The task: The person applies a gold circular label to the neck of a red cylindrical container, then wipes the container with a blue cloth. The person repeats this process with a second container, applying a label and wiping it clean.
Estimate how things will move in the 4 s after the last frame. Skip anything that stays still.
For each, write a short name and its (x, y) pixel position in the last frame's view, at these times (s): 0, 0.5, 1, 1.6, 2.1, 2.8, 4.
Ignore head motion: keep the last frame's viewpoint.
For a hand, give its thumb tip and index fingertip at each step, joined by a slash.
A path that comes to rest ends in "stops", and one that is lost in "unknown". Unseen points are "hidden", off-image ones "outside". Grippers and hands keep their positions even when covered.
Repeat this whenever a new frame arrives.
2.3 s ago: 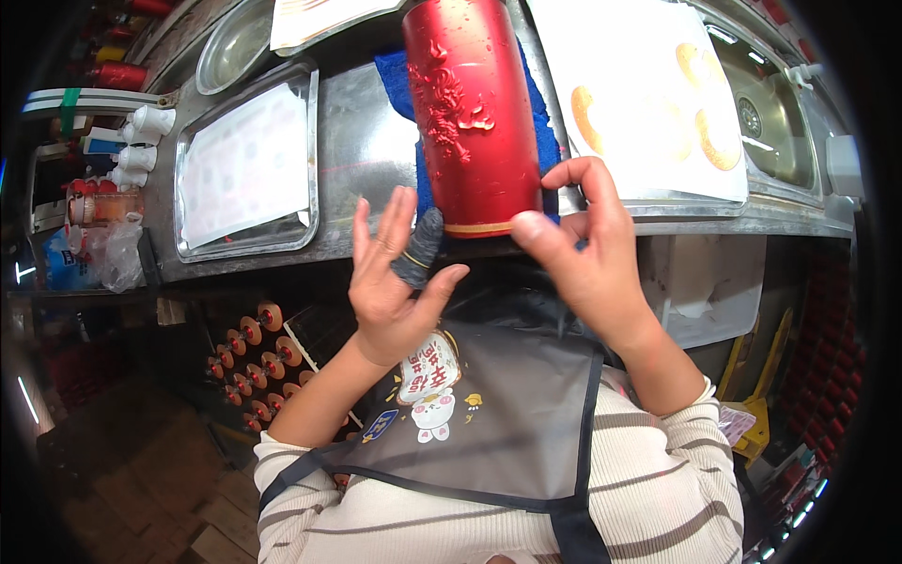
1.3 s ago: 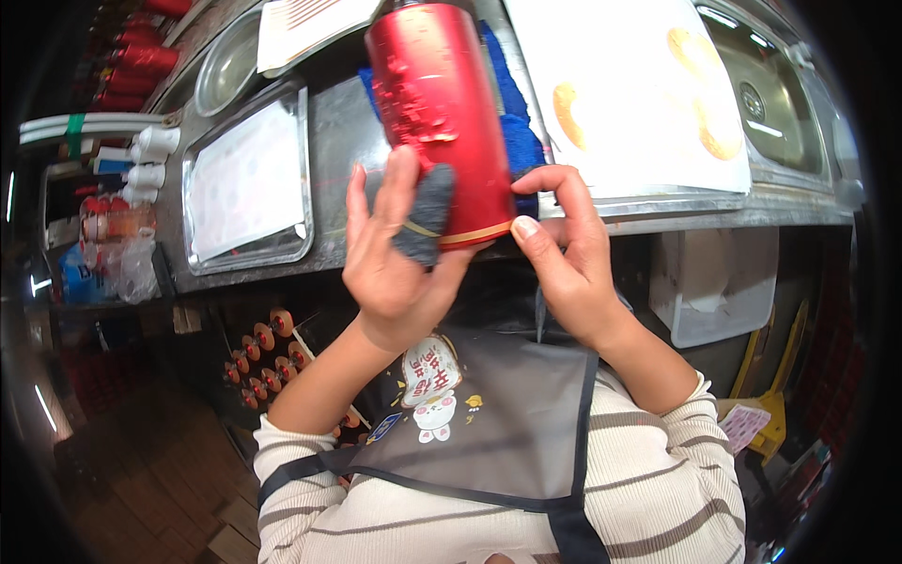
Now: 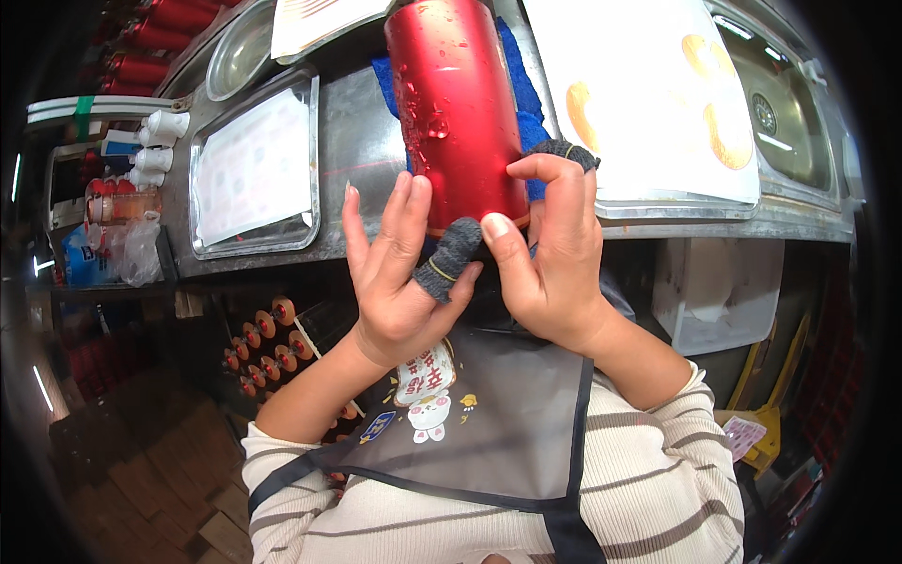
red bottle with gold lettering: (457, 116) (451, 109) (464, 116) (487, 107) (471, 110) (409, 200) (423, 493)
left hand: (464, 262)/(455, 235) (479, 255)/(484, 216) (508, 223)/(427, 128) (503, 216)/(451, 145) (335, 137)/(325, 90) (233, 149)/(250, 110) (422, 502)/(425, 509)
right hand: (495, 218)/(520, 165) (574, 222)/(563, 195) (541, 265)/(537, 241) (531, 275)/(512, 251) (525, 295)/(511, 268) (491, 312)/(491, 149) (365, 365)/(345, 369)

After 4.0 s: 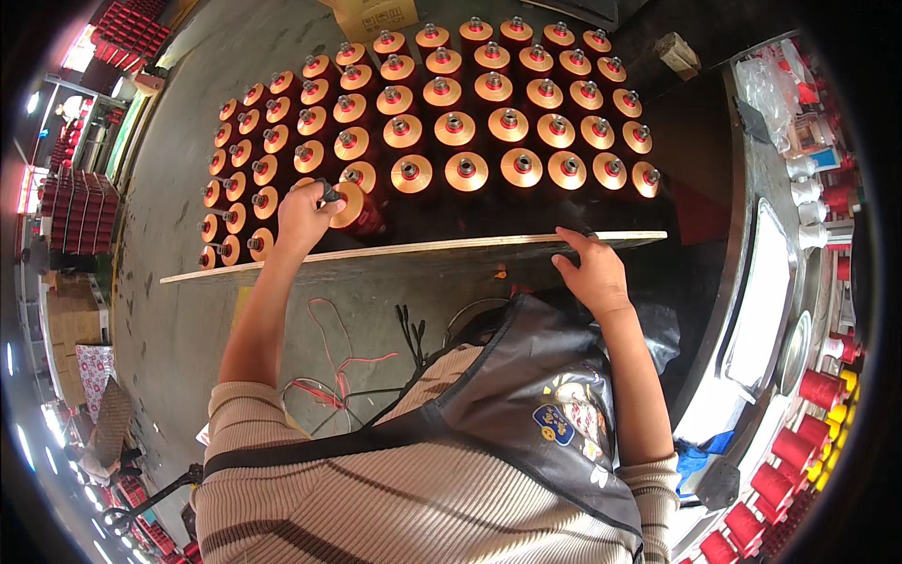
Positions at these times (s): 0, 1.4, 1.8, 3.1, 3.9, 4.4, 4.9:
plain red bottle: hidden hidden hidden (761, 534) (740, 426) (732, 403) (726, 398)
gold ring-shaped label: (605, 556) (605, 556) (605, 556) (605, 556) (618, 534) (640, 529) (675, 521)
dark flat scraper: hidden hidden hidden hidden hidden (609, 561) (646, 540)
left hand: (339, 204)/(327, 202) (504, 110)/(501, 99) (761, 410)/(779, 410) (782, 490)/(769, 483) (708, 425)/(760, 372) (689, 405)/(730, 381) (684, 393)/(745, 362)
right hand: (559, 260)/(561, 230) (656, 294)/(671, 267) (674, 505)/(687, 497) (754, 537)/(778, 513) (610, 548)/(608, 557) (635, 540)/(639, 551) (669, 522)/(675, 526)

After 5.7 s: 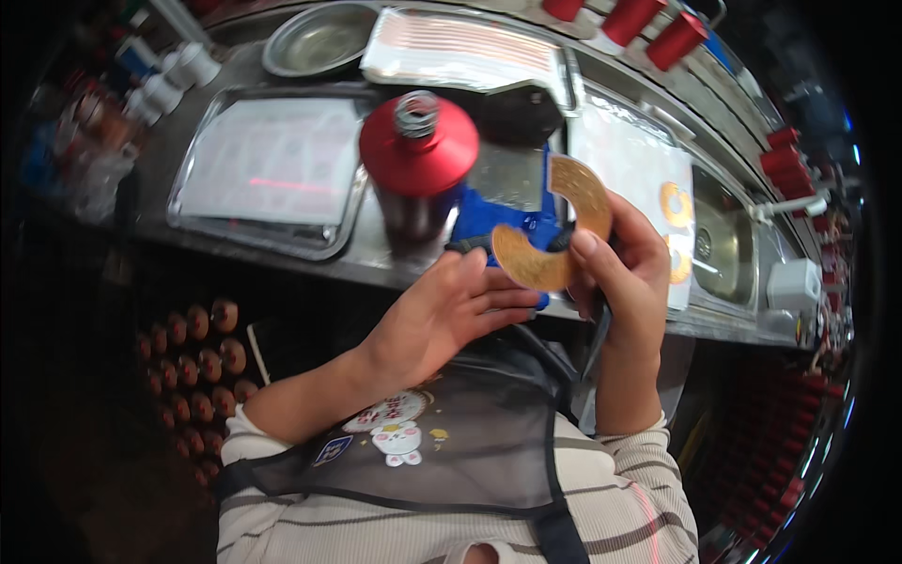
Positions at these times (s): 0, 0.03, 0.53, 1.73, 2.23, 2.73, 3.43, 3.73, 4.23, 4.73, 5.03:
gold ring-shaped label: (567, 243) (551, 251) (491, 208) (453, 141) (432, 169) (438, 176) (439, 174) (440, 177) (418, 180) stops
dark flat scraper: (598, 336) (583, 342) (516, 317) (501, 230) (504, 232) (504, 235) (504, 236) (503, 236) (493, 227) stops
left hand: (476, 284)/(492, 239) (467, 267)/(493, 240) (410, 309)/(354, 155) (373, 118)/(394, 108) (398, 178)/(387, 121) (397, 195)/(391, 122) (399, 184)/(400, 123) (395, 185)/(393, 126) (394, 191)/(374, 126) stops
right hand: (582, 216)/(575, 177) (569, 235)/(566, 190) (490, 213)/(498, 133) (511, 113)/(509, 72) (460, 156)/(494, 60) (464, 172)/(490, 67) (464, 167)/(491, 68) (464, 163)/(490, 66) (458, 150)/(468, 72) (440, 170)/(460, 74) (439, 171)/(462, 73)

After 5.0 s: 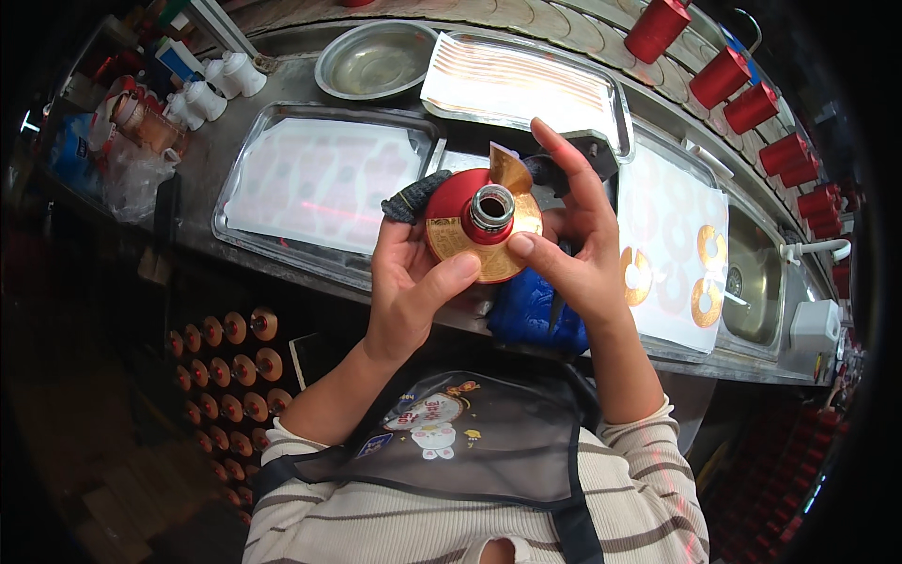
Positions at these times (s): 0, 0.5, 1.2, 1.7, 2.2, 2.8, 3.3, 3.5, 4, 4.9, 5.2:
left hand: (471, 258)/(447, 178) (477, 254)/(456, 175) (482, 266)/(466, 181) (477, 256)/(465, 180) (472, 256)/(456, 175) (456, 229)/(454, 176) (455, 227)/(459, 179) (466, 243)/(453, 179) (482, 264)/(453, 177) (481, 304)/(469, 238) (460, 260)/(458, 205)
right hand: (513, 239)/(540, 132) (525, 235)/(550, 128) (519, 242)/(560, 125) (520, 239)/(563, 129) (516, 239)/(547, 128) (516, 237)/(545, 130) (517, 241)/(544, 130) (517, 248)/(546, 130) (518, 253)/(541, 132) (524, 235)/(547, 127) (525, 229)/(545, 126)

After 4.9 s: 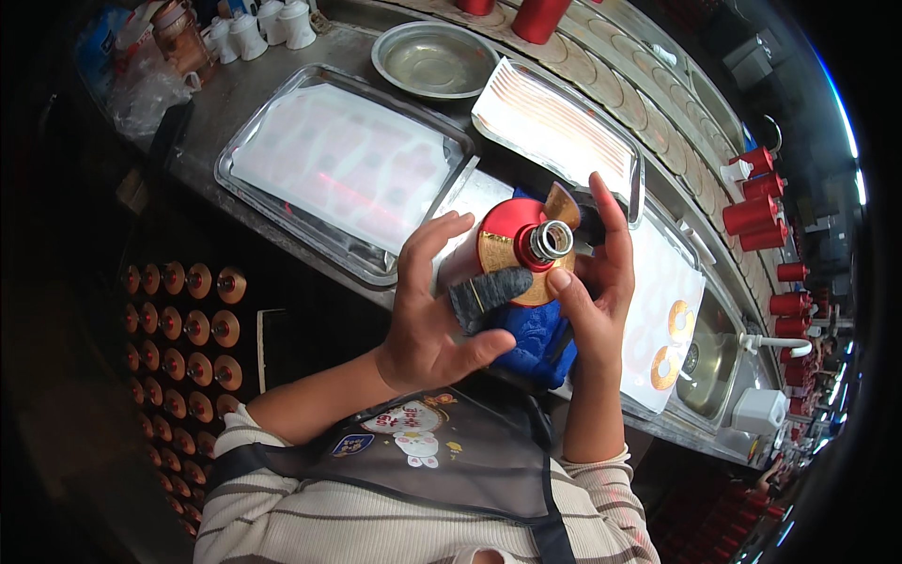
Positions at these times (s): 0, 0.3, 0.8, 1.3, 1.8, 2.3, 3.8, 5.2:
gold ring-shaped label: (531, 269) (533, 266) (529, 251) (507, 256) (518, 262) (515, 259) stops
dark flat scraper: (558, 340) (560, 340) (564, 330) (554, 316) (559, 330) (558, 331) (563, 315) (561, 341)
left hand: (504, 326)/(500, 261) (498, 281)/(498, 228) (531, 327)/(515, 288) (523, 290)/(486, 207) (494, 306)/(491, 195) (509, 291)/(520, 196) (505, 279)/(521, 204) (511, 282)/(521, 200)
right hand: (552, 273)/(595, 184) (555, 268)/(593, 182) (560, 258)/(582, 178) (542, 237)/(558, 165) (548, 256)/(584, 176) (558, 262)/(589, 193) (519, 289)/(550, 237) (528, 276)/(551, 237)

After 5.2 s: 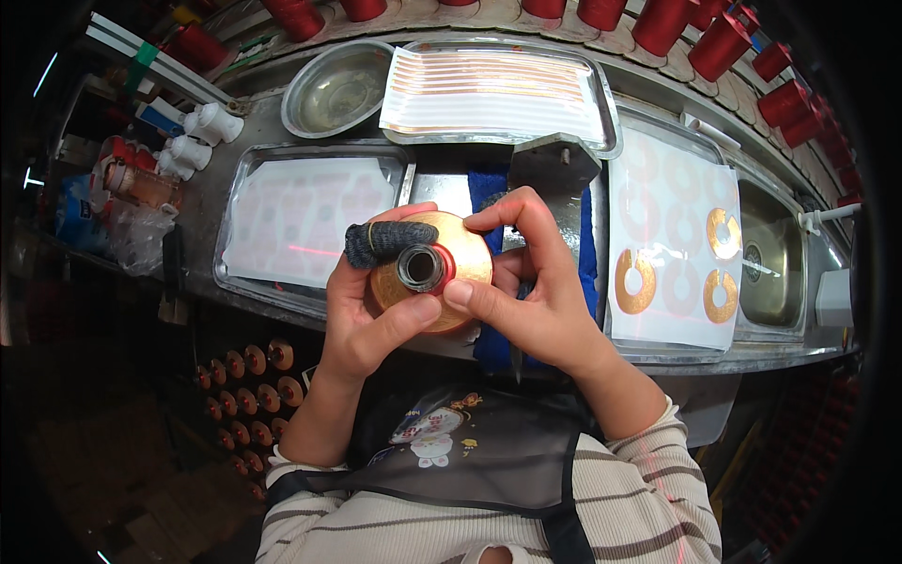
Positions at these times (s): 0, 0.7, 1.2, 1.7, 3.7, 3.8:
plain red bottle: (430, 274) (433, 264) (434, 270) (434, 271) (447, 241) (447, 243)
gold ring-shaped label: (430, 272) (433, 263) (434, 267) (437, 266) (456, 230) (454, 234)
dark flat scraper: (519, 345) (522, 311) (526, 240) (539, 230) (480, 274) (478, 281)
left hand: (429, 307)/(423, 209) (428, 289)/(419, 202) (436, 295)/(428, 208) (448, 326)/(434, 216) (504, 295)/(399, 199) (505, 290)/(393, 206)
right hand: (450, 291)/(476, 231) (514, 303)/(526, 270) (509, 230)/(523, 199) (524, 224)/(544, 194) (467, 295)/(469, 272) (462, 294)/(461, 272)

